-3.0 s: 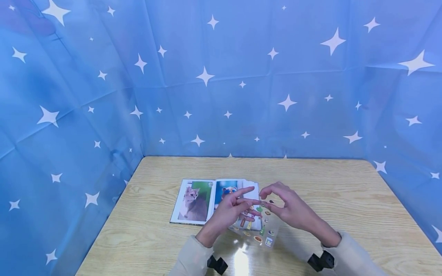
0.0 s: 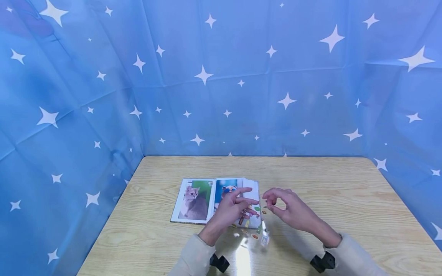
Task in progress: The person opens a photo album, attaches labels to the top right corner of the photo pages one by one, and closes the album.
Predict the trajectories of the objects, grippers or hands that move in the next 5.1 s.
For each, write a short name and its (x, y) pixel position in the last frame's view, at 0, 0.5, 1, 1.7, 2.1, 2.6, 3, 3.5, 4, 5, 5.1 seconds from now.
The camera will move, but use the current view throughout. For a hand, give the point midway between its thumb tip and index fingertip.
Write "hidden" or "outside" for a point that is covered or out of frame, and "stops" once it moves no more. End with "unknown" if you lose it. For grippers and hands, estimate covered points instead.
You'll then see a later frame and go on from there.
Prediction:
clear sticker sheet: (253, 224) (254, 222) (258, 219) (267, 219) (274, 219) (280, 217) (283, 218) (278, 219) stops
small label sticker: (266, 203) (268, 201) (270, 199) (272, 201) (273, 201) (275, 201) (275, 201) (275, 201) (273, 200) (270, 198) (269, 198)
left hand: (257, 194) (257, 194) (260, 194) (266, 196) (267, 196) (267, 196) (268, 197) (267, 197) (259, 196) (244, 196) (243, 196)
right hand: (271, 204) (277, 201) (279, 201) (281, 202) (282, 202) (283, 202) (283, 202) (282, 201) (280, 200) (276, 198) (275, 198)

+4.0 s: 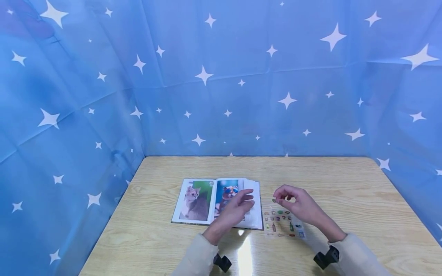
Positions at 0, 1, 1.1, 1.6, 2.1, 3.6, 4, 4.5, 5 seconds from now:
small label sticker: (274, 200) (271, 198) (270, 198) (268, 198) (264, 197) (249, 189) (247, 187) (245, 183) (242, 183)
left hand: (260, 196) (244, 196) (244, 196) (241, 199) (245, 204) unknown
right hand: (281, 200) (277, 198) (276, 198) (275, 198) (272, 197) (256, 189) (254, 187) (252, 181) (249, 180)

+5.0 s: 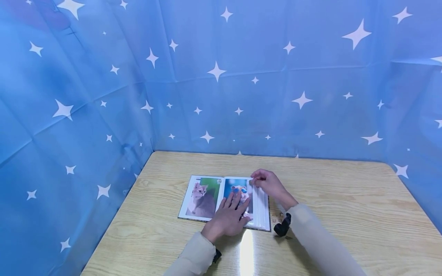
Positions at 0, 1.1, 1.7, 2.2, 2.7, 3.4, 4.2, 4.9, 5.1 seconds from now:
right hand: (258, 180) (256, 180) (256, 180) (255, 181) (257, 181) (260, 180) (264, 188) (264, 197) (264, 198)

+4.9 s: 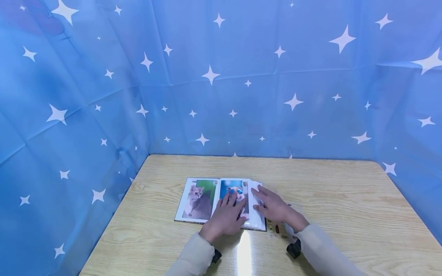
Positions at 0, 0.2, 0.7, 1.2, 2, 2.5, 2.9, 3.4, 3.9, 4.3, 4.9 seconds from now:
photo album: (220, 202) (220, 202) (220, 202) (220, 202) (220, 202) (220, 202) (219, 202) (219, 202) (220, 201) (223, 200) (231, 201)
left hand: (252, 208) (250, 207) (224, 198) (196, 194) (186, 192) (186, 191) (186, 191) (184, 186) (187, 182) (194, 181) (210, 180)

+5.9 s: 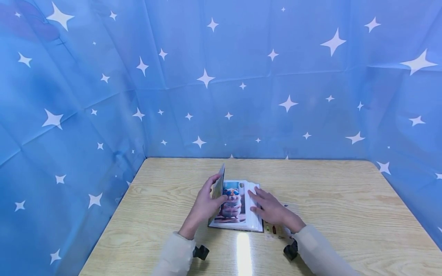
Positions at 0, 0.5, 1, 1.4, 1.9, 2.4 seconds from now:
left hand: (229, 185) (241, 189) (248, 194) (253, 196) (250, 200) (252, 205)

